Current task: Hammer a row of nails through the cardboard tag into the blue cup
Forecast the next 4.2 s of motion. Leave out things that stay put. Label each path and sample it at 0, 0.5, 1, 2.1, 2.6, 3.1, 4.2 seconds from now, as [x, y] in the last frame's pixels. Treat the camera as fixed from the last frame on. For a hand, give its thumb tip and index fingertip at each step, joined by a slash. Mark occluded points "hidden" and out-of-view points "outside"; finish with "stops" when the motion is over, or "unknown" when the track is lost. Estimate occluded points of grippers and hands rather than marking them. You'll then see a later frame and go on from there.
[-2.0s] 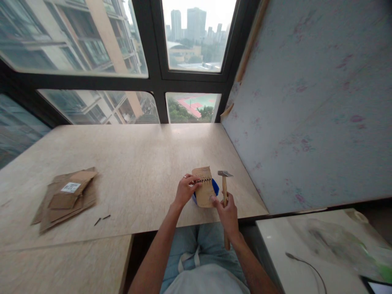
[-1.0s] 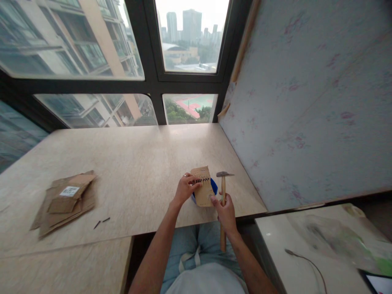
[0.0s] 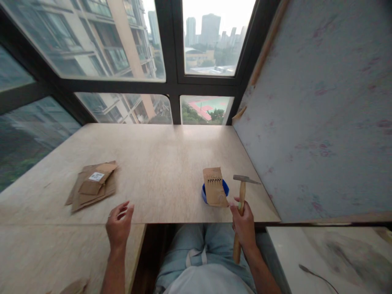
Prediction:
wooden-handled hammer: [241, 207] [230, 213] [236, 208] [241, 205] [248, 207] [255, 209] [238, 196]
small dark nail: [117, 209] [117, 209] [117, 208] [169, 188] [203, 180] [207, 181] [209, 182]
left hand: [133, 205]/[129, 202] [116, 215]/[115, 211] [114, 210]/[116, 210] [170, 192]/[172, 188] [205, 181]/[203, 181] [206, 181]/[208, 180] [207, 182]/[210, 182]
right hand: [232, 202]/[234, 200] [219, 208]/[223, 204] [226, 202]/[231, 200] [232, 199]/[236, 197] unknown

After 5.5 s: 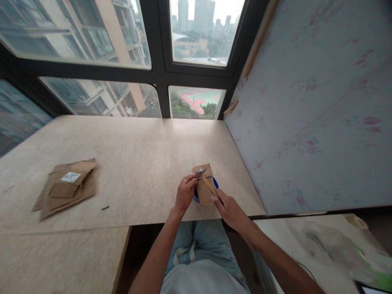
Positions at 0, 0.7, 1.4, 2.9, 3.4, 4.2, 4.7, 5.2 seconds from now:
wooden-handled hammer: [216, 194] [216, 194] [221, 196] [232, 202] [235, 206] [240, 212] [245, 215] [244, 213]
small dark nail: [105, 208] [105, 208] [105, 208] [105, 208] [105, 208] [107, 204] [180, 178] [195, 179]
left hand: [196, 181]/[199, 180] [195, 182]/[199, 180] [197, 182]/[199, 179] [182, 186]/[179, 180] [94, 217]/[93, 210] [107, 205]/[110, 203] [182, 180]/[180, 178] [195, 179]/[193, 179]
right hand: [213, 197]/[208, 192] [213, 197]/[207, 195] [214, 195]/[214, 191] [225, 197]/[224, 197] unknown

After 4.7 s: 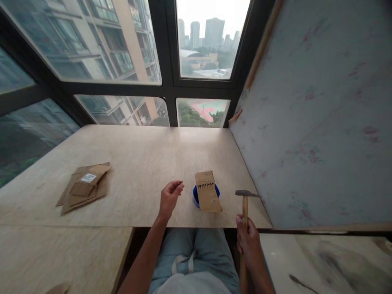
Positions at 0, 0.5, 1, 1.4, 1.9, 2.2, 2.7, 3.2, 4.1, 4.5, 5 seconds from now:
wooden-handled hammer: [246, 226] [245, 223] [240, 219] [240, 219] [240, 219] [240, 220] [240, 218] [233, 212] [217, 206] [215, 205] [216, 203]
small dark nail: [181, 183] [197, 185] stops
left hand: [183, 185]/[182, 183] [196, 185]/[194, 185] [196, 186]/[197, 185] [196, 186]/[198, 184] [197, 187]/[198, 185] [196, 188]/[199, 184] [196, 188]/[198, 185] [196, 188]/[198, 185] [197, 188]/[196, 182] stops
right hand: [238, 217]/[236, 218] [238, 216]/[236, 216] [233, 213]/[232, 213] [233, 213]/[232, 213] [232, 213]/[231, 213] [232, 213]/[231, 213] [232, 211]/[230, 210] [227, 208]/[223, 204] [212, 205]/[208, 201] stops

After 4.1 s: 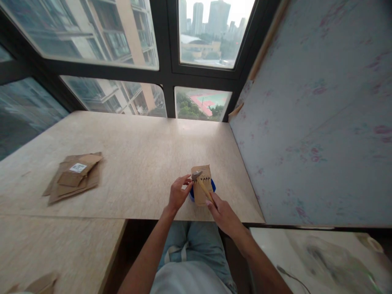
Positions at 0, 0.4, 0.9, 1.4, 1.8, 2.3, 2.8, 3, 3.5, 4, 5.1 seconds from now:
wooden-handled hammer: [212, 202] [210, 200] [211, 199] [209, 200] [211, 198] [213, 192] [215, 192] [217, 192] [214, 192] [215, 193] [218, 198]
left hand: [192, 182]/[191, 176] [192, 182]/[192, 176] [192, 182]/[193, 176] [192, 183]/[193, 176] [192, 183]/[194, 175] [192, 183]/[195, 177] [194, 183]/[196, 178] [196, 182]/[197, 179] [196, 179]/[197, 179] [196, 181]/[194, 174] [204, 189]/[198, 172]
right hand: [207, 201]/[203, 196] [207, 201]/[203, 197] [208, 200]/[203, 197] [207, 201]/[202, 197] [209, 200]/[204, 197] [204, 191]/[204, 188] [207, 190]/[207, 187] [208, 189]/[209, 187] [206, 190]/[207, 187] [206, 190]/[207, 187] [210, 196]/[207, 197]

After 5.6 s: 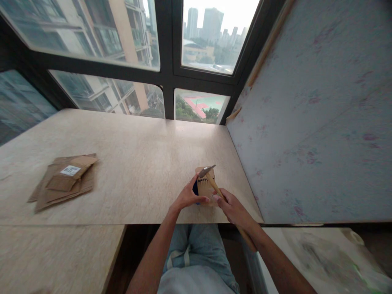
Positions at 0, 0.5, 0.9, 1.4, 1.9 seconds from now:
right hand: [215, 196]/[212, 196] [214, 199]/[212, 200] [213, 199]/[211, 200] [214, 198]/[212, 199] [211, 192]/[211, 189]

